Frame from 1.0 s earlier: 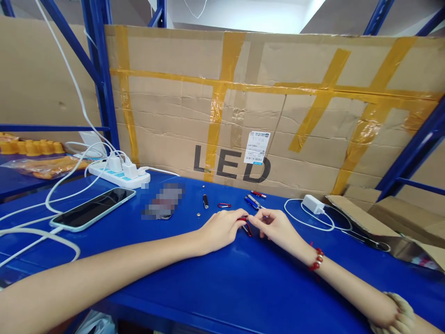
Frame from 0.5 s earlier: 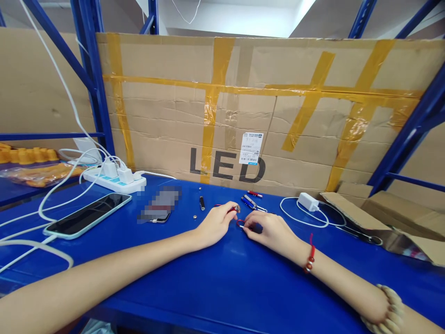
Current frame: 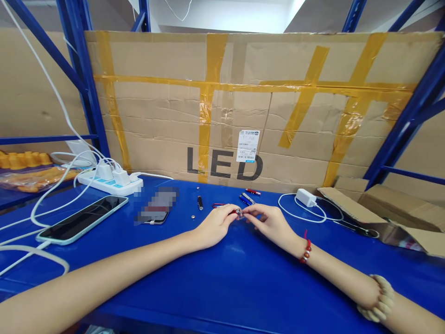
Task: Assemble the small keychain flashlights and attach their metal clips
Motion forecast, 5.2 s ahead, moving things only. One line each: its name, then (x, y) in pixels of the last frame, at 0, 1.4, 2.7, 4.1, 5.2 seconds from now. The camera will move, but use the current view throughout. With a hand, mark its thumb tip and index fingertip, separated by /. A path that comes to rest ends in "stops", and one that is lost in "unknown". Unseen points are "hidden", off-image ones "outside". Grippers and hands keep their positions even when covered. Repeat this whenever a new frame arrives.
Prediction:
red carabiner clip with end cap: (243, 216) (243, 217) (246, 218) (245, 204) (248, 215)
left hand: (237, 212)/(243, 220) (239, 216)/(244, 221) (241, 217)/(246, 225) (247, 211)/(245, 220) (241, 217)/(241, 229)
right hand: (245, 215)/(240, 213) (242, 216)/(236, 215) (244, 219)/(240, 229) (247, 210)/(237, 204) (246, 216)/(243, 216)

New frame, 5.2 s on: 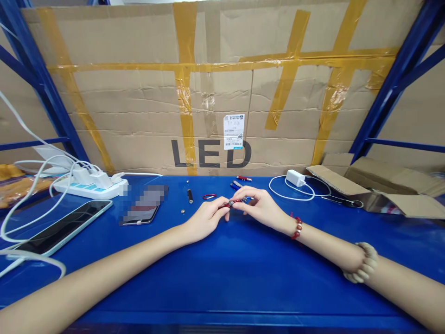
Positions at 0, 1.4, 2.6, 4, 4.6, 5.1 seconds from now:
red mini flashlight: (227, 205) (226, 200) (227, 202) (226, 210) (225, 205) (226, 214)
red carabiner clip with end cap: (235, 202) (236, 198) (240, 203) (242, 214) (232, 214) (231, 212)
left hand: (229, 206)/(230, 218) (227, 203)/(231, 204) (228, 203)/(233, 205) (231, 211)/(237, 207) (227, 205)/(232, 211) (228, 208)/(234, 218)
right hand: (233, 204)/(231, 204) (235, 199)/(230, 197) (234, 194)/(230, 191) (232, 203)/(235, 204) (230, 201)/(231, 205) (233, 210)/(232, 210)

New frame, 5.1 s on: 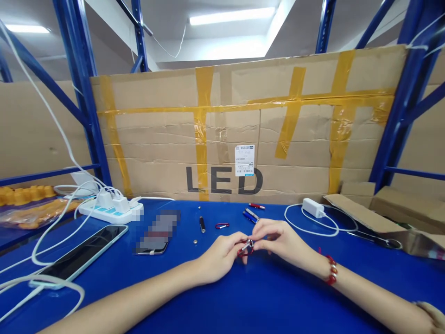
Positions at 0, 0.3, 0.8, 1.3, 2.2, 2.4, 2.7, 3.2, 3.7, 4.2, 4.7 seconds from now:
red carabiner clip with end cap: (248, 248) (247, 259) (244, 263) (245, 258) (244, 254) (248, 259) (251, 254) (249, 249) (253, 256) (261, 264) (257, 243)
left hand: (245, 243)/(252, 254) (245, 247)/(252, 252) (244, 252)/(249, 253) (243, 249)/(256, 247) (248, 250)/(254, 258) (250, 253)/(249, 258) (250, 252)/(248, 257) (246, 248)/(253, 250) (248, 249)/(256, 250) (247, 249)/(252, 237) (245, 245)/(247, 226)
right hand: (251, 246)/(250, 245) (247, 247)/(251, 256) (244, 248)/(259, 258) (245, 248)/(257, 256) (256, 250)/(253, 252) (256, 252)/(256, 256) (254, 252)/(258, 260) (251, 249)/(254, 253) (249, 228)/(237, 232) (244, 243)/(248, 267) (243, 239)/(239, 247)

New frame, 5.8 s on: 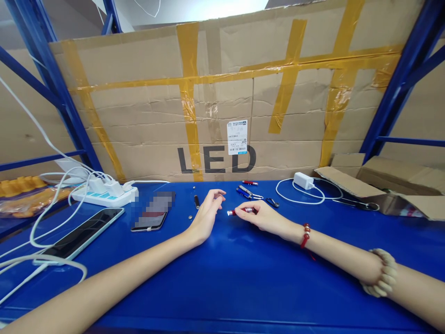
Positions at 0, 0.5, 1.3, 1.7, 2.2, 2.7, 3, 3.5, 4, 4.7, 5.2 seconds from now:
red mini flashlight: (234, 212) (234, 210) (234, 214) (244, 194) (251, 189) stops
red carabiner clip with end cap: (248, 210) (248, 210) (248, 211) (252, 204) (256, 197) (259, 193) stops
black mini flashlight: (196, 200) (196, 200) (196, 200) (196, 200) (194, 199) (193, 198) (193, 194) (204, 192) (209, 197) (219, 215) (210, 243)
left hand: (220, 196)/(226, 195) (221, 196)/(227, 195) (221, 196)/(227, 196) (220, 196)/(227, 197) (202, 199)/(210, 192) (201, 199)/(197, 202) (199, 194)/(198, 196) (207, 193)/(208, 192) (214, 197)/(220, 196) (223, 218)/(220, 216) (213, 251)/(199, 241)
right hand: (234, 210)/(231, 217) (234, 214)/(231, 216) (235, 211)/(231, 217) (243, 197)/(240, 201) (254, 189)/(249, 188) (210, 207)/(206, 203) (185, 226)/(183, 219) (233, 222)/(230, 221) (232, 220)/(230, 217) (231, 219)/(235, 219) (224, 212)/(229, 215)

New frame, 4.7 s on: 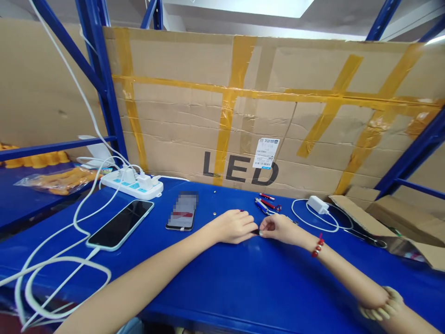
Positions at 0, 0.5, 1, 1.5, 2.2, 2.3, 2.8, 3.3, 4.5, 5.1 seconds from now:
black mini flashlight: (254, 231) (248, 256) (238, 246) (231, 234) (231, 238) (228, 238) (222, 229) (223, 226) (224, 233) (225, 245)
silver button battery: (214, 192) (214, 192) (214, 192) (214, 192) (214, 192) (214, 192) (220, 198) (230, 209) hidden hidden
left hand: (256, 234)/(251, 230) (248, 263)/(233, 250) (240, 250)/(225, 249) (238, 237)/(222, 241) (233, 240)/(222, 244) (231, 238)/(220, 243) (233, 228)/(219, 231) (228, 223)/(217, 232) (228, 232)/(219, 237) (231, 243)/(220, 247)
right hand: (259, 233)/(260, 234) (251, 225)/(254, 228) (247, 226)/(251, 230) (242, 231)/(239, 233) (241, 213)/(239, 219) (232, 209)/(230, 209) (210, 192)/(210, 191) (228, 211)/(227, 206) (229, 223)/(221, 216) (213, 214)/(212, 214)

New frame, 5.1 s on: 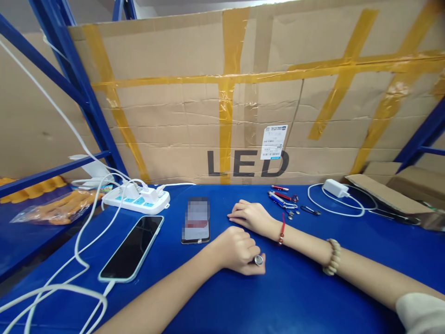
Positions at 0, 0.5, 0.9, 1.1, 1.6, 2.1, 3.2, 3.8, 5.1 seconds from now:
black mini flashlight: (257, 260) (258, 256) (268, 280) (270, 278) (263, 256) (253, 234) (246, 228) (241, 222) (285, 198)
left hand: (260, 253)/(248, 259) (260, 250)/(251, 256) (272, 273)/(259, 273) (273, 271)/(262, 273) (267, 250)/(258, 264) (264, 234)/(252, 241) (254, 232)/(247, 229) (248, 228)/(240, 222) (298, 198)/(291, 197)
right hand: (231, 219)/(229, 219) (248, 237)/(241, 230) (250, 241)/(236, 226) (251, 239)/(238, 229) (256, 239)/(247, 240) (260, 220)/(254, 219) (275, 242)/(262, 224) (278, 215)/(278, 185) (314, 208)/(311, 205)

